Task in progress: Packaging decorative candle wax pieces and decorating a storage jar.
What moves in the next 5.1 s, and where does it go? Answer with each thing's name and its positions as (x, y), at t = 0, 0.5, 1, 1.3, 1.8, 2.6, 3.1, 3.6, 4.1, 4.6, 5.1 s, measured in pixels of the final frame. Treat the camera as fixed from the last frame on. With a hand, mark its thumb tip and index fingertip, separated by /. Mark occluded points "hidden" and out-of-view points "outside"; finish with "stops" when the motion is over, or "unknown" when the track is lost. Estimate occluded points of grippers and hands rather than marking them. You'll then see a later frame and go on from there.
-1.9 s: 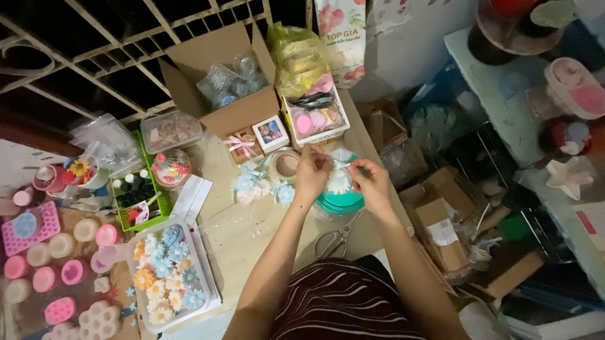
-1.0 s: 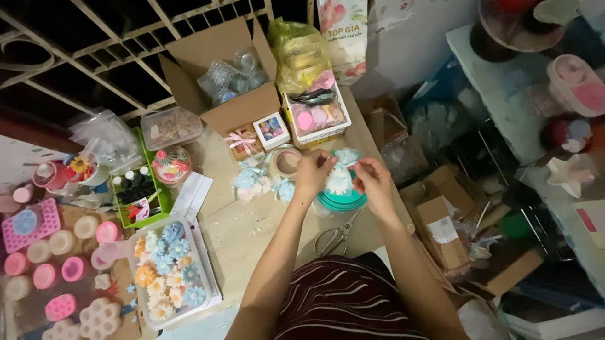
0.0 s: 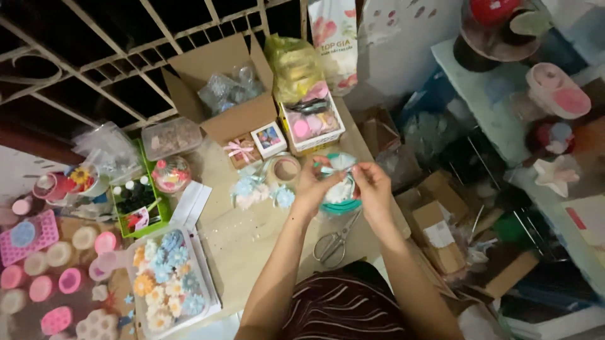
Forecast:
white wax flower in tulle pouch with blue ribbon: (339, 180) (342, 193) (352, 196) (361, 193) (345, 206) (282, 239) (253, 167) stops
cut piece of sheer tulle: hidden hidden hidden hidden hidden hidden (227, 226) (227, 226) (186, 274) (211, 262) (248, 236)
left hand: (343, 171)/(330, 161) (346, 181)/(330, 159) (354, 181)/(339, 166) (362, 183)/(350, 178) (330, 186)/(330, 189) (172, 267)/(187, 263) (130, 289)/(145, 285) (182, 278)/(176, 267) (177, 261)/(193, 257) (180, 257)/(186, 252) (218, 243)/(220, 239)
right hand: (355, 168)/(354, 169) (355, 193)/(355, 194) (368, 196)/(369, 194) (374, 181)/(375, 174) (360, 187)/(359, 186) (303, 224)/(304, 228) (255, 209)/(265, 209) (219, 234)/(238, 208) (174, 295)/(178, 289) (228, 274)/(250, 251) (294, 275)/(295, 264)

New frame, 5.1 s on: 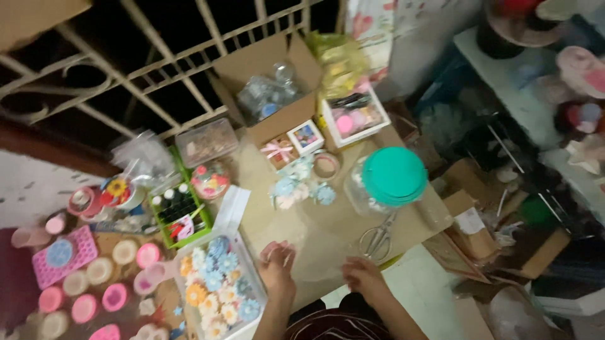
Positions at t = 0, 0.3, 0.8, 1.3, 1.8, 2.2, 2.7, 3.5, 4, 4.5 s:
roll of sparkly tulle: hidden hidden (449, 107) (344, 122) (282, 182) (232, 203) (147, 219) (153, 230) (156, 235) (162, 230)
cut piece of sheer tulle: (302, 238) (315, 228) (315, 228) (315, 228) (315, 228) (315, 228) (315, 228) (315, 228) (323, 229) (331, 245)
left hand: (277, 248)/(276, 244) (275, 238)/(271, 236) (313, 211)/(305, 203) (386, 192)/(384, 157) (318, 202)/(302, 182) (260, 221)/(244, 195) (195, 237)/(170, 220) (184, 248)/(151, 235) (183, 254)/(167, 227) (186, 253)/(171, 219)
right hand: (349, 273)/(345, 262) (414, 207)/(429, 200) (440, 199)/(443, 198) (393, 212)/(397, 178) (332, 197)/(334, 191) (332, 187)/(328, 185) (341, 163)/(337, 165) (322, 218)/(343, 206) (334, 213)/(344, 209) (375, 235)/(383, 223)

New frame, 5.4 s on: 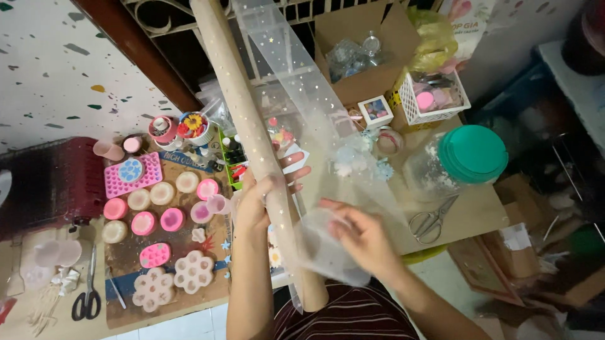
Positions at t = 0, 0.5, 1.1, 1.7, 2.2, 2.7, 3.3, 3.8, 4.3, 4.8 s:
roll of sparkly tulle: (262, 159) (257, 163) (316, 189) (316, 181) (316, 181) (307, 182) (310, 178) stops
cut piece of sheer tulle: (333, 246) (378, 211) (369, 219) (361, 216) (364, 222) (359, 225) (360, 223) stops
left hand: (275, 180)/(278, 143) (268, 197)/(274, 150) (327, 207)/(309, 192) (361, 226)/(357, 222) (341, 216)/(346, 206) (321, 217)/(331, 196) (323, 211)/(328, 194) (322, 201)/(328, 187) (327, 201)/(334, 191) (328, 202)/(338, 190)
right hand: (336, 223)/(330, 210) (380, 175)/(379, 168) (382, 209)/(385, 201) (372, 207)/(380, 201) (382, 226)/(384, 221) (382, 228)/(386, 225) (384, 223)/(388, 221) (384, 222)/(389, 220) (381, 226)/(383, 234) (382, 230)/(386, 224)

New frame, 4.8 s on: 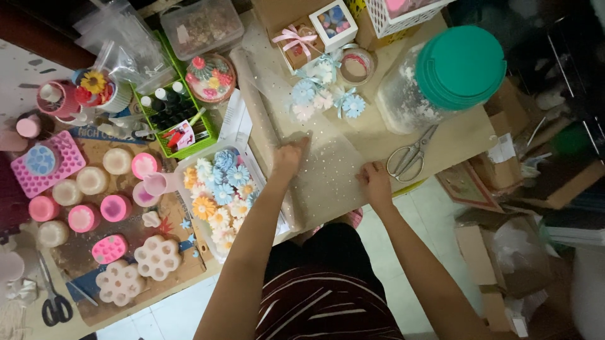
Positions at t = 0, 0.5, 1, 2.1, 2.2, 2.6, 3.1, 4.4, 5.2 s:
left hand: (296, 154)/(306, 137) (301, 150)/(302, 138) (298, 151)/(304, 134) (317, 157)/(347, 133) (316, 157)/(345, 130) (324, 144)/(341, 129) (331, 155)/(329, 140) (330, 144)/(327, 142) (298, 182)/(298, 155)
right hand: (360, 176)/(364, 169) (359, 177)/(358, 147) (364, 179)/(357, 145) (360, 167)/(366, 166) (360, 166)/(366, 167) (360, 165)/(365, 164) (361, 166)/(365, 166) (360, 168)/(352, 139) (359, 166)/(354, 140)

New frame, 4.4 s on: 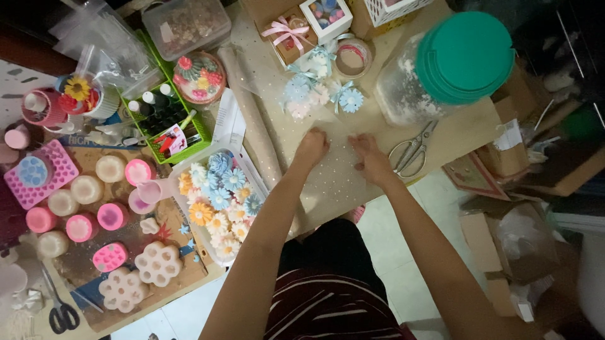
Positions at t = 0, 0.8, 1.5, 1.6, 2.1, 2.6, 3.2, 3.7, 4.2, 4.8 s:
roll of sparkly tulle: (258, 132) (257, 138) (261, 139) (259, 136) (241, 125) (263, 103) (264, 101) (211, 84) (249, 44) outside
silver metal scissors: (413, 150) (413, 150) (413, 150) (413, 150) (413, 150) (413, 150) (413, 150) (413, 150) (415, 153) (451, 210)
cut piece of sheer tulle: (336, 176) (336, 176) (329, 178) (329, 178) (353, 144) (402, 112) (414, 111) (364, 148) hidden hidden
left hand: (326, 143)/(324, 141) (295, 185)/(293, 157) (288, 179)/(269, 176) (289, 177)/(269, 175) (280, 155)/(258, 142) (296, 123)/(264, 93) (300, 118)/(267, 83) (250, 102)/(201, 64) (291, 62)/(243, 20) outside
right hand: (358, 168)/(348, 139) (358, 166)/(351, 139) (365, 168)/(357, 154) (366, 166)/(358, 152) (400, 140)/(395, 118) (452, 96)/(451, 70) (474, 85)/(474, 50) (369, 143)/(357, 137) (398, 163)/(414, 160) (420, 204)/(423, 210)

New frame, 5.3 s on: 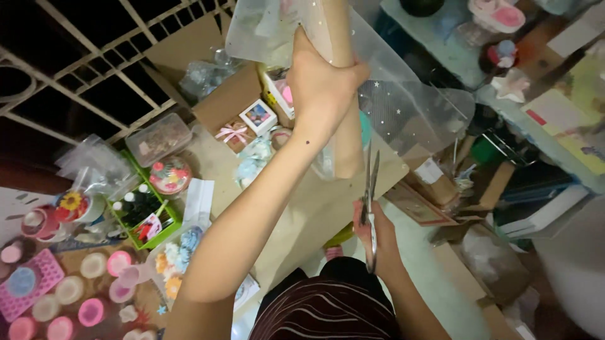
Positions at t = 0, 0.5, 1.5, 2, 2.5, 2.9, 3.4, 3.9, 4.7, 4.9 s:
roll of sparkly tulle: (340, 66) (370, 55) (377, 50) (381, 58) (382, 62) (386, 64) (390, 75) (389, 83) (396, 86) (396, 89)
silver metal scissors: (369, 210) (403, 200) (413, 198) (423, 192) (424, 192) (426, 193) (442, 190) (440, 193) (452, 197) (453, 198)
left hand: (364, 62)/(327, 35) (398, 53)/(355, 26) (407, 49)/(360, 20) (412, 58)/(368, 30) (417, 63)/(375, 34) (419, 65)/(383, 36) (422, 80)/(389, 55) (421, 86)/(386, 61) (429, 92)/(396, 60) (429, 95)/(398, 61)
right hand: (362, 216)/(356, 207) (377, 206)/(377, 195) (382, 210)/(381, 211) (386, 203)/(384, 203) (388, 205)/(384, 207) (390, 208)/(385, 209) (393, 203)/(388, 199) (393, 207)/(387, 204) (400, 212)/(389, 198) (400, 215)/(391, 211)

